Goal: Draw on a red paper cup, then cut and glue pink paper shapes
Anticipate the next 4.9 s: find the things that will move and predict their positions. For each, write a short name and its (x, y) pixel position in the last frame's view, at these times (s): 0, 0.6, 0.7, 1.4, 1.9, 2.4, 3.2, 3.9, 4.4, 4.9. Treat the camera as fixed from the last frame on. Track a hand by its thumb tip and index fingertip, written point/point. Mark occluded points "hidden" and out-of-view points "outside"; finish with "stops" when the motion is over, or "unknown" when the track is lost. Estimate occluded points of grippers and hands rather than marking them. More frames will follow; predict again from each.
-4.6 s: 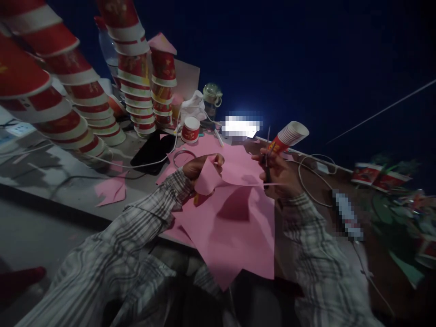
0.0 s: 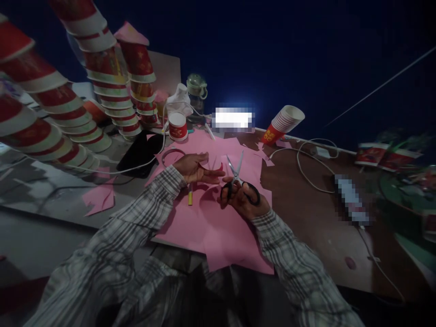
black-handled scissors: (236, 182) (237, 187) (239, 187) (239, 183) (273, 153) (267, 167) (232, 187) stops
left hand: (211, 155)/(207, 158) (213, 155)/(210, 157) (215, 155)/(211, 158) (212, 153)/(212, 157) (211, 156)/(219, 168) (215, 156)/(224, 159) (207, 154)/(220, 157) stops
right hand: (242, 184)/(225, 180) (242, 200)/(227, 188) (244, 199)/(228, 188) (245, 195)/(228, 184) (259, 155)/(263, 139) (265, 171)/(252, 159) (234, 191)/(223, 187) (231, 191)/(222, 189) stops

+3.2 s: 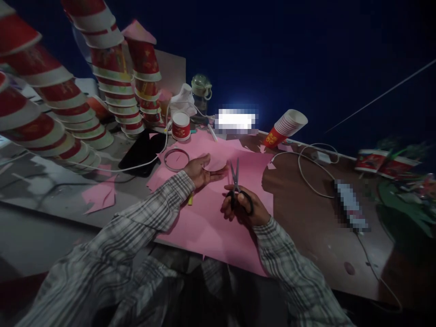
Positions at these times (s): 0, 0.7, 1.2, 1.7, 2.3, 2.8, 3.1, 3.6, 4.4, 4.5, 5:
black-handled scissors: (235, 189) (234, 188) (233, 189) (233, 188) (234, 183) stops
right hand: (237, 193)/(226, 188) (234, 193)/(224, 190) (233, 193)/(224, 191) (233, 193)/(224, 191) (231, 187)/(225, 185) (229, 183)/(227, 182) (228, 182)/(227, 181) (228, 182)/(227, 182) (226, 183)/(226, 181) stops

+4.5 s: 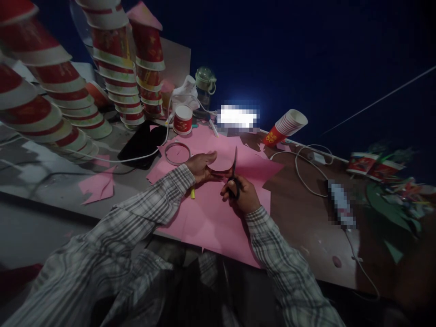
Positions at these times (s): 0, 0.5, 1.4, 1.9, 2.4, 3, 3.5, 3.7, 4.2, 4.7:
black-handled scissors: (233, 176) (233, 178) (231, 178) (232, 179) (231, 178) (230, 179) (239, 176) (249, 174) (250, 173) (261, 172)
round pink paper cutout: (222, 159) (221, 159) (216, 156) (216, 157) (215, 157) (213, 157) (215, 160) (216, 161) (227, 179) (239, 165)
left hand: (217, 153)/(224, 155) (217, 152)/(220, 156) (215, 149)/(214, 148) (216, 154)/(219, 157) (216, 154)/(216, 156) (212, 154)/(212, 157) unknown
right hand: (228, 178)/(226, 176) (225, 180)/(225, 178) (224, 183)/(224, 180) (225, 183)/(225, 179) (224, 184)/(225, 180) (225, 185)/(224, 181) (236, 182)/(231, 176) (246, 184)/(240, 168) (234, 181)/(242, 166) (248, 172)/(253, 166)

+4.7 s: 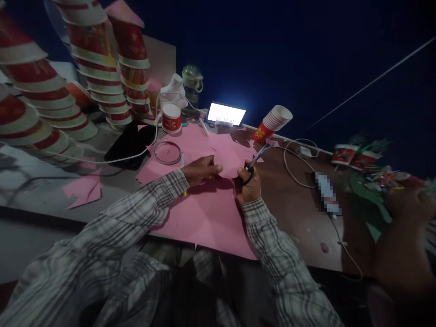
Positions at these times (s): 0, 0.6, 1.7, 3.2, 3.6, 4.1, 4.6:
black-handled scissors: (250, 167) (245, 169) (231, 171) (228, 171) stops
round pink paper cutout: (228, 161) (219, 161) (219, 159) (215, 154) (214, 154) (213, 152) (210, 151)
left hand: (230, 170)/(224, 165) (219, 166)/(210, 165) (216, 165)/(210, 169) (214, 161)/(208, 163) (214, 159)/(206, 161) (213, 158)/(204, 161) (211, 156)/(202, 157)
right hand: (237, 168)/(243, 161) (240, 170)/(237, 163) (227, 174)/(224, 172) (222, 175)/(222, 173) (221, 175)/(221, 174) stops

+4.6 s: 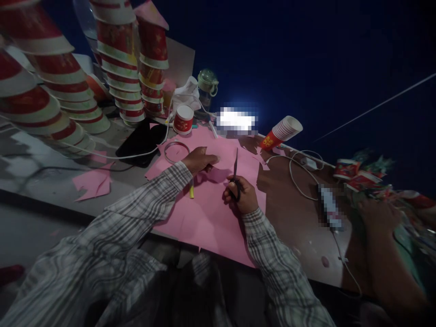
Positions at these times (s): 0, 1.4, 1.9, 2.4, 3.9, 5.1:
left hand: (221, 160)/(212, 160) (217, 151)/(209, 153) (216, 150)/(208, 153) (215, 151)/(208, 154) (217, 156)/(209, 157) (216, 158)/(208, 159)

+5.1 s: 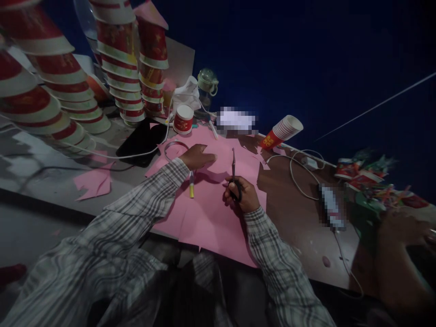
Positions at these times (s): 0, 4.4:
black-handled scissors: (234, 178) (236, 138)
right hand: (227, 182)/(227, 180) (234, 141)/(237, 127)

